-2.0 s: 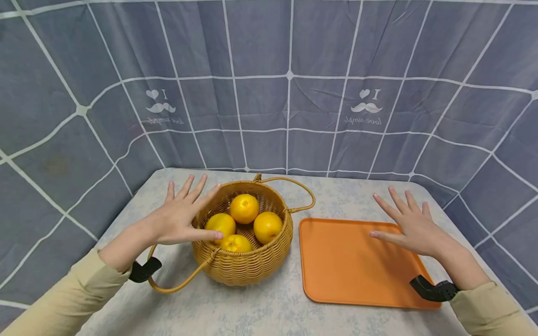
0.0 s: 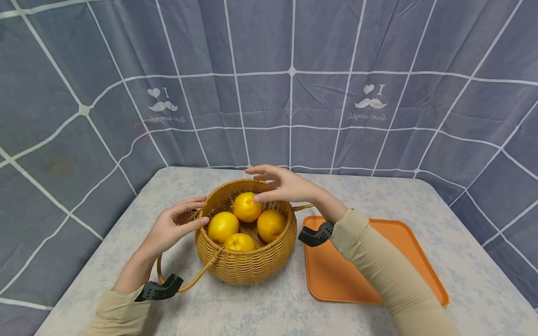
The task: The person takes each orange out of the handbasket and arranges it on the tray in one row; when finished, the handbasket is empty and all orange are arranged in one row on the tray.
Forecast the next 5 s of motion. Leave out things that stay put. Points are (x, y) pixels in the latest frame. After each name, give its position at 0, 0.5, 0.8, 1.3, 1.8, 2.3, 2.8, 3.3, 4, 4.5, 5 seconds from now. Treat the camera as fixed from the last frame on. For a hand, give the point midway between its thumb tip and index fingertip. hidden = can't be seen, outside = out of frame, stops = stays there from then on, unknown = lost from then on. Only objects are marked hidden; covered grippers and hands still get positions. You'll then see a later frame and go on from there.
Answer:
yellow orange: (247, 207) (247, 207) (247, 207) (245, 211) (244, 217) (242, 218) (243, 209) (259, 192) (316, 190) (329, 211) (327, 225)
right hand: (248, 185) (232, 189) (230, 197) (235, 215) (239, 216) (237, 217) (238, 207) (261, 188) (321, 190) (335, 212) (332, 225)

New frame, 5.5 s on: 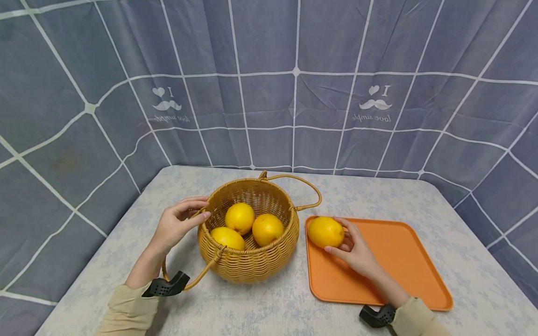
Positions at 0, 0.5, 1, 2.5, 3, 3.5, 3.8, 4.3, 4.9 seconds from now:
yellow orange: (325, 232) (324, 234) (322, 240) stops
right hand: (327, 233) (330, 232) (325, 240) (323, 239) (328, 236) (338, 222) (333, 204) (291, 174) (241, 158)

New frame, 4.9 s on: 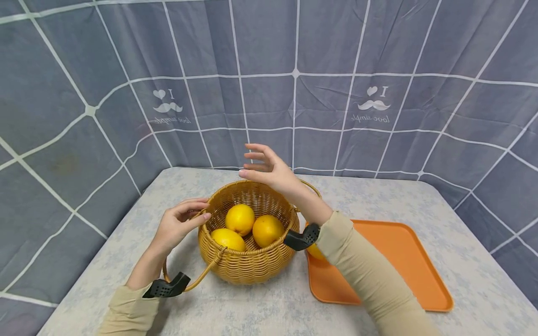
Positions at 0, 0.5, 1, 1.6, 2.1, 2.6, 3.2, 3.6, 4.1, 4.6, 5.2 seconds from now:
yellow orange: (240, 219) (240, 219) (240, 219) (240, 219) (243, 223) (243, 223) (243, 223) (241, 221) (241, 213) (269, 195) (324, 196)
right hand: (241, 159) (222, 177) (222, 204) (225, 211) (232, 215) (236, 217) (235, 220) (232, 220) (230, 210) (264, 186) (322, 184)

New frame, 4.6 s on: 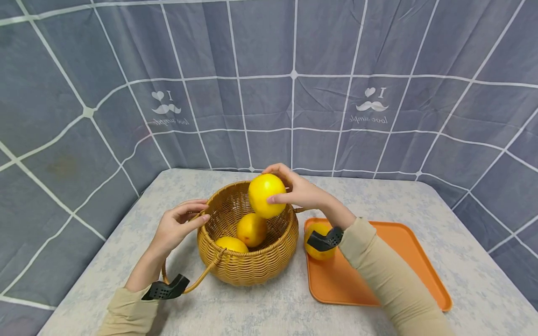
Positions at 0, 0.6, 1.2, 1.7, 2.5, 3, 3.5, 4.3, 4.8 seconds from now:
yellow orange: (267, 196) (323, 197) (355, 216) (357, 232) (355, 239) (353, 241) (352, 241) (351, 241) (351, 236)
right hand: (263, 187) (321, 185) (356, 204) (358, 219) (354, 227) (352, 229) (351, 230) (352, 229) (356, 217)

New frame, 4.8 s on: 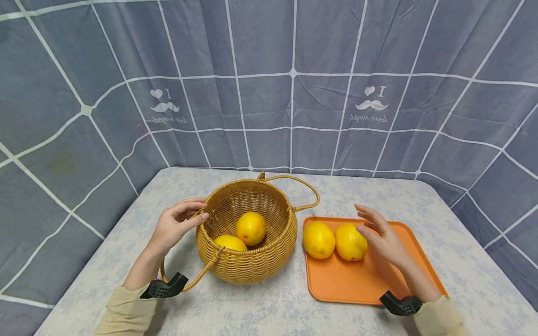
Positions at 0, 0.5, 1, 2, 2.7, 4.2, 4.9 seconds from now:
yellow orange: (250, 228) (250, 228) (250, 228) (250, 228) (250, 228) (250, 226) (249, 212)
right hand: (354, 216) (329, 191) (283, 178) (230, 194) (231, 211) (241, 227) (243, 209)

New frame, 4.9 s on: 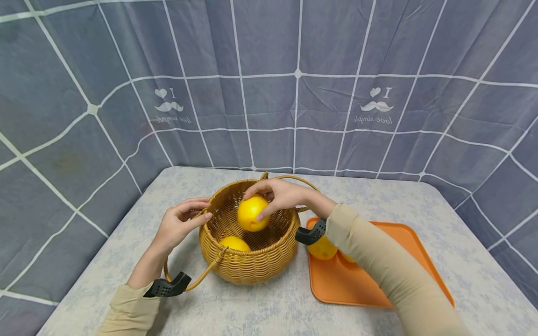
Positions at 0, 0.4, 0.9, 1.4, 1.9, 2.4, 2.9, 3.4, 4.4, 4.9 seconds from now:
yellow orange: (253, 213) (258, 207) (274, 198) (304, 199) (338, 209) (370, 220) (391, 230) (396, 241) (388, 245) (388, 247)
right hand: (247, 210) (254, 203) (274, 193) (309, 197) (346, 206) (380, 218) (401, 227) (404, 238) (392, 245) (393, 245)

